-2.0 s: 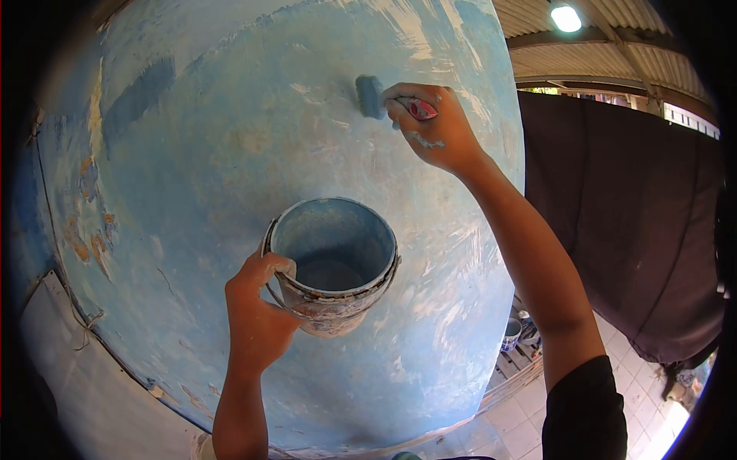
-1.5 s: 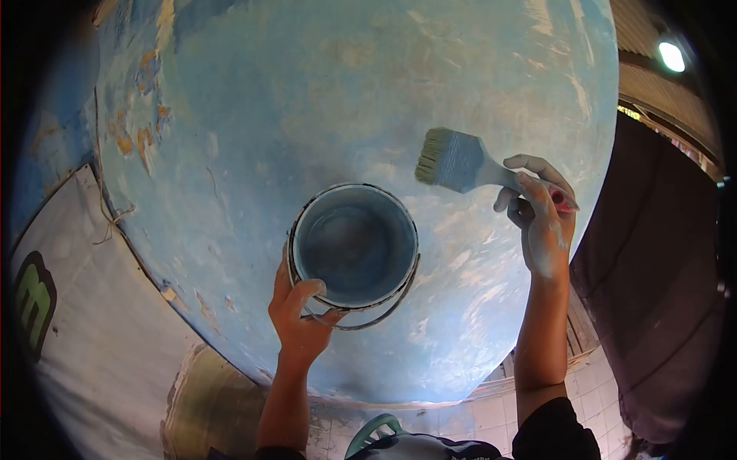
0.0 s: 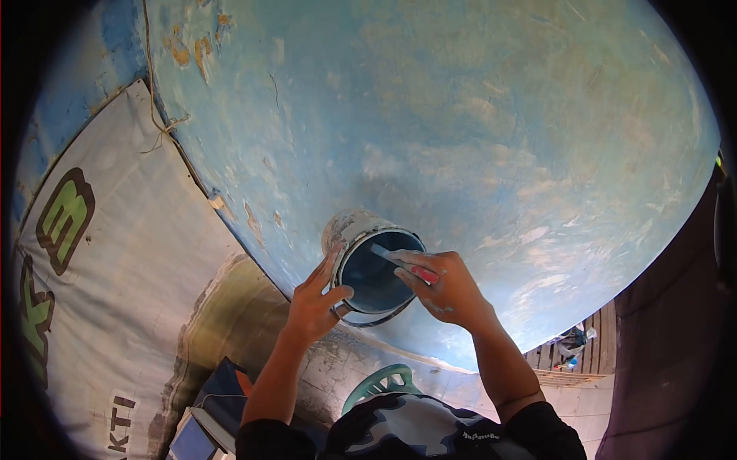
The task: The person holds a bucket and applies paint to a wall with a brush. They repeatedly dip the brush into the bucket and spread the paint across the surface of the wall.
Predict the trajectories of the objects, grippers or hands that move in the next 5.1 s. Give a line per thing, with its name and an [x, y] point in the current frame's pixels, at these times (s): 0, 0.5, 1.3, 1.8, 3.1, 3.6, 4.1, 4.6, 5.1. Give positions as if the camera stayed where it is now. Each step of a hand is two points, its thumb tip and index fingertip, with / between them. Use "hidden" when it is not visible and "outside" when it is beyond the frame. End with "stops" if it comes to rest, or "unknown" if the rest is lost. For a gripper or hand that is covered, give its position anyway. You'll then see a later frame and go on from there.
paint-stained plastic bucket: [373, 266] [393, 272] [431, 274] [482, 281] [683, 129] [681, 79] hidden [684, 89] [659, 133]
paintbrush with red-tipped handle: [401, 261] [388, 280] [452, 283] [492, 306] hidden hidden hidden hidden hidden
left hand: [351, 307]/[347, 295] [375, 312]/[365, 302] [412, 314]/[403, 304] [450, 317]/[447, 307] [655, 106]/[658, 56] unknown
right hand: [401, 277]/[396, 258] [391, 297]/[385, 282] [454, 297]/[453, 284] [495, 324]/[496, 310] unknown

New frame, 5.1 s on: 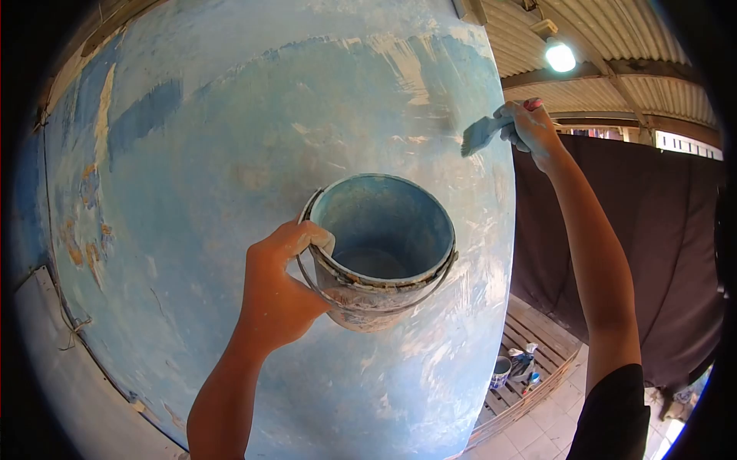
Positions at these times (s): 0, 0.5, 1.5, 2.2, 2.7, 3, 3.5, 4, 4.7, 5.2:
paint-stained plastic bucket: [379, 250] [383, 304] [393, 312] [375, 246] [366, 210] [360, 207] [359, 212] [352, 215] [346, 248] [373, 250]
paintbrush with red-tipped handle: [495, 124] [426, 273] [422, 287] [448, 106] [408, 42] [423, 27] [446, 70] [463, 100] [431, 144] [494, 154]
left hand: [351, 289]/[329, 250] [368, 353]/[347, 340] [372, 351]/[354, 323] [346, 238]/[335, 206] [345, 199]/[332, 167] [340, 194]/[324, 161] [329, 192]/[312, 160] [317, 199]/[302, 161] [312, 235]/[299, 201] [332, 247]/[323, 210]
right hand: [506, 105]/[496, 117] [439, 273]/[426, 267] [438, 301]/[426, 283] [455, 120]/[450, 114] [414, 41]/[412, 46] [429, 20]/[426, 29] [457, 66]/[452, 74] [475, 89]/[467, 99] [437, 156]/[440, 154] [512, 158]/[499, 159]

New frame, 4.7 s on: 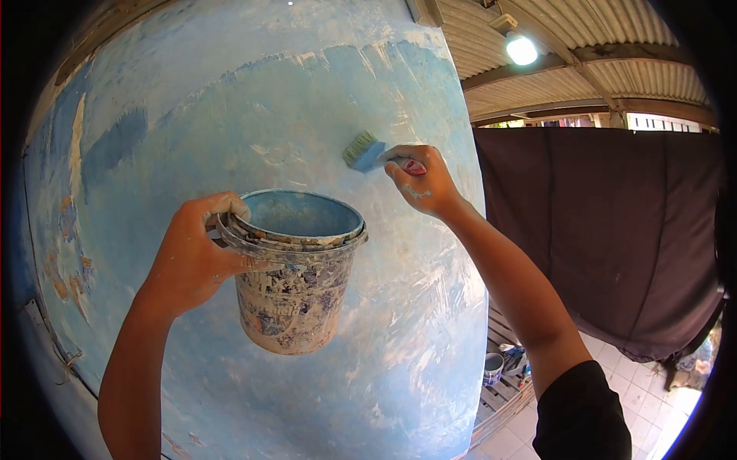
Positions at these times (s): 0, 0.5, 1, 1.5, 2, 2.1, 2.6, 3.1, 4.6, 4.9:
paint-stained plastic bucket: [295, 270] [318, 271] [367, 280] [359, 303] [370, 325] [378, 329] [409, 354] [442, 367] [426, 365] [403, 360]
paintbrush with red-tipped handle: [380, 156] [449, 158] [456, 177] [459, 224] [463, 215] [461, 200] [491, 308] [475, 367] [491, 298] [465, 273]
left hand: [262, 261]/[246, 229] [280, 271]/[267, 236] [337, 282]/[321, 252] [334, 321]/[319, 296] [347, 352]/[334, 326] [359, 362]/[344, 336] [402, 389]/[385, 379] [432, 400]/[425, 395] [420, 393]/[406, 380] [395, 387]/[381, 373]
right hand: [386, 169]/[390, 166] [468, 160]/[455, 163] [471, 175]/[459, 176] [473, 230]/[464, 228] [473, 208]/[465, 212] [474, 199]/[463, 202] [506, 306]/[498, 305] [487, 369]/[480, 363] [510, 310]/[502, 300] [478, 280]/[471, 275]

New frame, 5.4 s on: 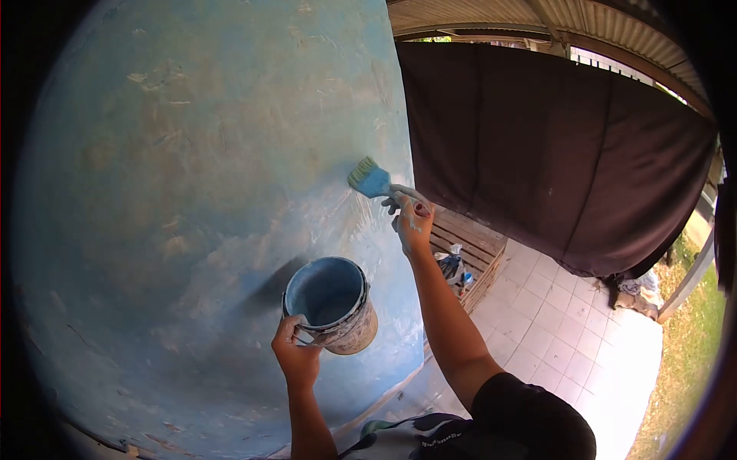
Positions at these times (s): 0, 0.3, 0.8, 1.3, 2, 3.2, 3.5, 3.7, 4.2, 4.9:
paintbrush with red-tipped handle: [386, 187] [409, 237] [389, 168] [396, 176] [395, 187] [370, 192] [396, 238] [381, 195] [399, 253] [385, 243]
right hand: [399, 193]/[390, 187] [418, 230]/[412, 235] [404, 168]/[393, 168] [415, 174]/[402, 172] [410, 186]/[399, 186] [381, 196]/[372, 194] [402, 235]/[396, 235] [394, 196]/[383, 196] [403, 246]/[397, 249] [397, 240]/[388, 237]

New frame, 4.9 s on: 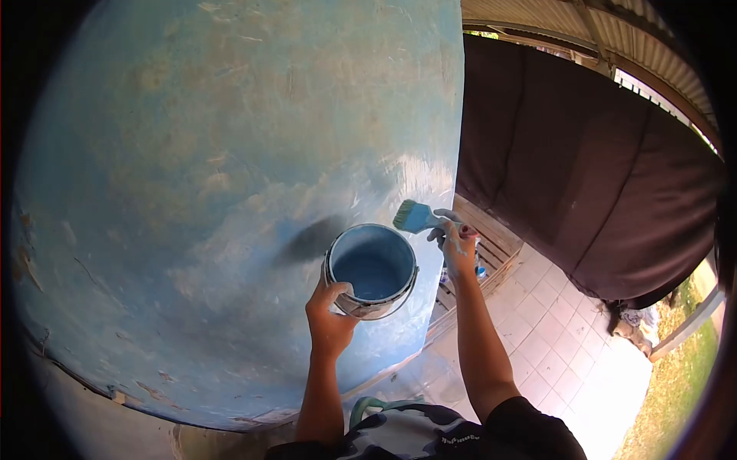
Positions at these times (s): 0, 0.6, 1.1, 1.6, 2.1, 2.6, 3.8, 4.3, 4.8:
paint-stained plastic bucket: [371, 270] [429, 263] [438, 264] [412, 258] [322, 277] [290, 299] stops
paintbrush with red-tipped handle: [431, 221] [467, 261] [445, 272] [446, 259] [366, 220] [354, 226] [354, 211] [383, 234] [372, 226]
left hand: [363, 306]/[350, 290] [418, 300]/[412, 291] [429, 299]/[422, 294] [403, 296]/[390, 282] [326, 311]/[304, 299] [295, 326]/[273, 315] stops
right hand: [443, 220]/[435, 215] [477, 261]/[476, 259] [446, 283]/[447, 271] [460, 259]/[453, 258] [385, 220]/[388, 226] [359, 227]/[361, 233] [357, 207]/[354, 213] [391, 232]/[386, 233] [383, 230]/[374, 228]

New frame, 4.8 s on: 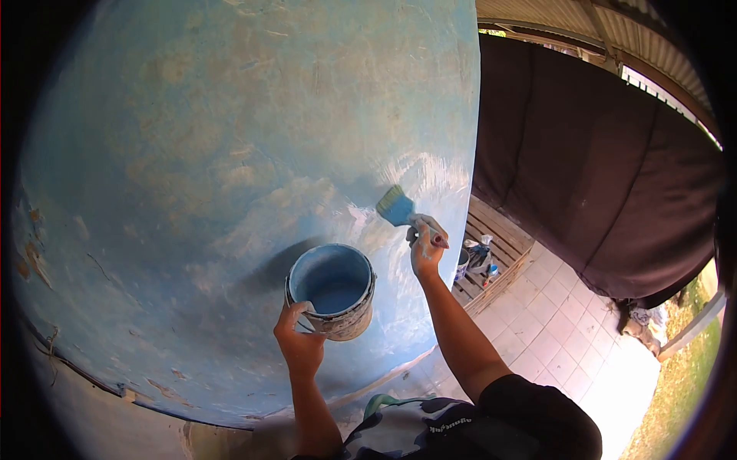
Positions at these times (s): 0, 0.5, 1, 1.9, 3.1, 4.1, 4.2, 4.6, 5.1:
paint-stained plastic bucket: [330, 290] [321, 293] [313, 298] [299, 303] [331, 292] [309, 287] [305, 292] [298, 299] [285, 315]
paintbrush with red-tipped handle: [409, 216] [359, 179] [369, 174] [319, 290] [357, 269] [316, 149] [318, 183] [317, 128] [329, 225]
left hand: [329, 321]/[310, 305] [322, 327]/[302, 310] [320, 329]/[297, 317] [319, 339]/[306, 340] [341, 330]/[315, 319] [305, 310]/[286, 294] [300, 314]/[279, 300] [296, 324]/[273, 310] [284, 341]/[261, 328]
right hand: [420, 220]/[410, 219] [367, 189]/[356, 187] [377, 181]/[368, 180] [332, 293]/[323, 285] [368, 273]/[363, 267] [326, 165]/[319, 152] [329, 195]/[321, 183] [326, 150]/[316, 132] [339, 243]/[329, 230]

